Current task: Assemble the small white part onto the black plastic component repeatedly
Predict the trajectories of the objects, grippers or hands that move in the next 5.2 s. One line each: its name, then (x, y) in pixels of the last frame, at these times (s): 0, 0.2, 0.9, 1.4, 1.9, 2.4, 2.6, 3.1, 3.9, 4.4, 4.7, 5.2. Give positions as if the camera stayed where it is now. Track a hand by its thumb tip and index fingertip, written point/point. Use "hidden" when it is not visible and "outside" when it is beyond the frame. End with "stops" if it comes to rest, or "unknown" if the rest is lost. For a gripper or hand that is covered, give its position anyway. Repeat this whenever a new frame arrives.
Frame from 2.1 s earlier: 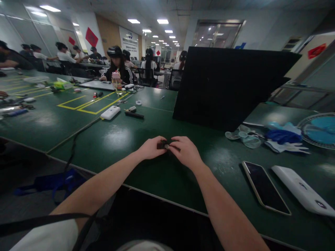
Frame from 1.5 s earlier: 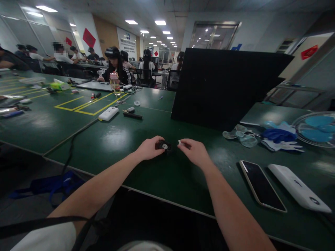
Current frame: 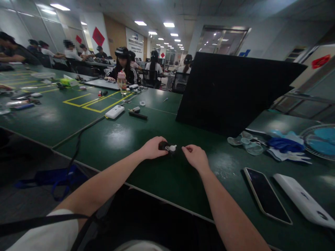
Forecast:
black plastic housing: (165, 146) (149, 137) (118, 120) (148, 129) (187, 149) (164, 143) (163, 143) (166, 145) (167, 149) stops
small white round gear: (167, 148) (149, 138) (125, 133) (125, 133) (125, 133) (125, 133) (125, 133) (179, 146) (169, 149) stops
small white gear with shaft: (173, 148) (155, 139) (131, 134) (131, 134) (131, 134) (131, 134) hidden hidden (182, 142) (179, 144) (179, 144) (175, 149)
left hand: (166, 151)/(166, 142) (149, 142)/(150, 133) (119, 121)/(113, 115) (150, 130)/(146, 125) (186, 152)/(186, 142) (163, 147)/(164, 137) (162, 147)/(164, 138) (165, 150)/(165, 140) (168, 154)/(169, 144) stops
right hand: (183, 148)/(184, 150) (183, 149)/(183, 151) (182, 150)/(183, 152) (185, 144)/(185, 150) (210, 136)/(202, 138) (178, 159)/(174, 156) (186, 148)/(183, 148) (179, 149)/(180, 148) (178, 144)/(182, 134) (176, 144)/(177, 142) (175, 144)/(176, 143) (184, 140)/(181, 142)

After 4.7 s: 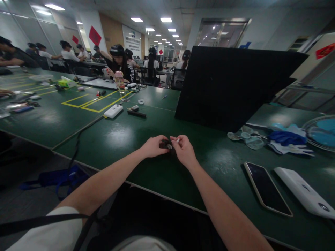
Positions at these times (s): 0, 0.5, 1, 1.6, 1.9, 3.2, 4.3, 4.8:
black plastic housing: (166, 144) (166, 145) (157, 139) (116, 123) hidden (165, 130) (164, 144) (164, 144)
small white round gear: (170, 146) (168, 146) (158, 141) (130, 137) (114, 135) (114, 135) (169, 145) (167, 146)
small white gear with shaft: (177, 141) (173, 146) (164, 142) (130, 127) stops
left hand: (168, 151)/(168, 141) (168, 151)/(167, 141) (157, 143)/(158, 136) (117, 126)/(117, 116) unknown
right hand: (174, 141)/(174, 140) (183, 137)/(180, 139) (195, 134)/(190, 141) (189, 136)/(186, 145) (188, 136)/(186, 144) (173, 148)/(174, 146) (173, 144)/(173, 144) (170, 145)/(168, 146)

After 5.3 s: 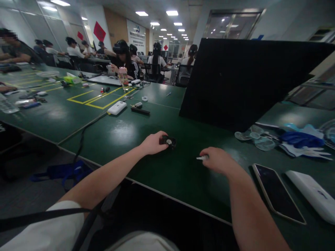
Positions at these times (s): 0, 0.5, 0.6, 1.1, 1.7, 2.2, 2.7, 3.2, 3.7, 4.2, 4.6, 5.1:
black plastic housing: (167, 141) (168, 143) (168, 143) (167, 143) (166, 142) (132, 130) (119, 121) (129, 121) (184, 142) (165, 123) (165, 124) (168, 130)
small white round gear: (169, 142) (170, 144) (170, 144) (170, 144) (168, 143) (144, 136) (122, 130) (122, 130) (122, 130) (122, 130) (180, 149) (183, 139)
small white gear with shaft: (203, 158) (179, 136) (178, 140) (176, 144) (174, 142) (134, 131) (177, 155) stops
left hand: (167, 146)/(168, 137) (169, 149)/(168, 140) (169, 149)/(168, 140) (170, 150)/(168, 141) (168, 148)/(166, 139) (130, 134)/(136, 126) (119, 126)/(117, 117) (130, 121)/(126, 117) (184, 146)/(182, 137) (163, 121)/(166, 121) (159, 121)/(169, 125) (170, 132)/(168, 126)
right hand: (204, 161)/(200, 156) (176, 138)/(175, 136) (176, 140)/(174, 138) (176, 144)/(175, 144) (192, 134)/(189, 146) (190, 136)/(188, 147) (189, 137)/(189, 148) (189, 137)/(189, 148) (204, 131)/(200, 143) (187, 142)/(185, 141) (178, 143)/(182, 144) (182, 140)/(182, 139)

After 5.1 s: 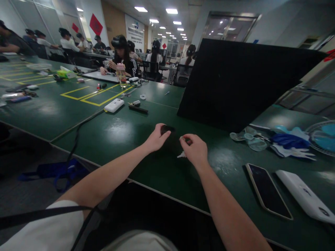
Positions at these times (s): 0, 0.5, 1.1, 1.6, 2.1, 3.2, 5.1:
black plastic housing: (167, 130) (172, 138) (182, 147) (165, 131) (168, 140) (164, 140) (190, 146)
small white round gear: (182, 139) (182, 142) (181, 146) (166, 132) (168, 140) (166, 142) hidden
small white gear with shaft: (182, 155) (182, 155) (182, 155) (173, 156) (180, 145) (170, 142) hidden
left hand: (169, 131)/(167, 126) (174, 144)/(175, 134) (181, 150)/(185, 138) (167, 135)/(165, 126) (169, 144)/(169, 135) (164, 145)/(164, 136) (191, 151)/(189, 141)
right hand: (181, 140)/(181, 138) (177, 139)/(174, 140) (202, 131)/(185, 128) (173, 155)/(177, 152) (180, 144)/(179, 142) (192, 135)/(189, 145) unknown

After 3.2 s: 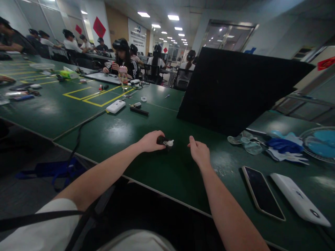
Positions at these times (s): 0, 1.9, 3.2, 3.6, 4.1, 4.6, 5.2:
black plastic housing: (164, 142) (189, 147) (164, 141) stops
small white round gear: (165, 143) hidden (173, 143) (167, 143) (167, 144) (165, 142) (166, 142)
small white gear with shaft: (170, 143) hidden hidden hidden (182, 154) (179, 149) (178, 145)
left hand: (164, 146)/(164, 137) (190, 153)/(188, 143) (165, 147)/(166, 137) (167, 149)/(168, 139) (166, 148)/(167, 139) stops

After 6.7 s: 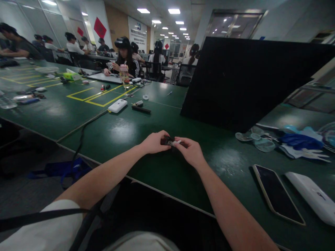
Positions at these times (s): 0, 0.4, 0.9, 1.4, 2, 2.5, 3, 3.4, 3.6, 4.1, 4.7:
black plastic housing: (167, 142) (167, 142) (166, 142) (139, 131) (123, 118) (132, 122) (168, 136) (198, 154) (179, 132) (166, 138) (167, 143)
small white round gear: (170, 142) (169, 144) (169, 143) (148, 142) (125, 141) (125, 141) (125, 141) (125, 141) (125, 141) (146, 143) (171, 145)
small white gear with shaft: (176, 142) (175, 145) (175, 144) (144, 132) (139, 130) (139, 130) (139, 130) (139, 130) (139, 130) hidden hidden
left hand: (169, 148)/(169, 138) (169, 148)/(169, 138) (169, 148)/(169, 138) (138, 134)/(144, 127) (124, 122)/(118, 113) (132, 124)/(128, 118) (168, 139)/(167, 131) (201, 158)/(199, 149) (179, 135)/(177, 128) (164, 141)/(164, 132) (170, 150)/(171, 140)
right hand: (175, 144)/(174, 141) (189, 135)/(184, 140) (194, 134)/(190, 144) (193, 136)/(190, 146) (192, 137)/(190, 147) (193, 137)/(190, 147) (204, 133)/(198, 143) (235, 133)/(215, 139) (201, 136)/(198, 140) (177, 149)/(173, 145) (175, 143)/(171, 140)

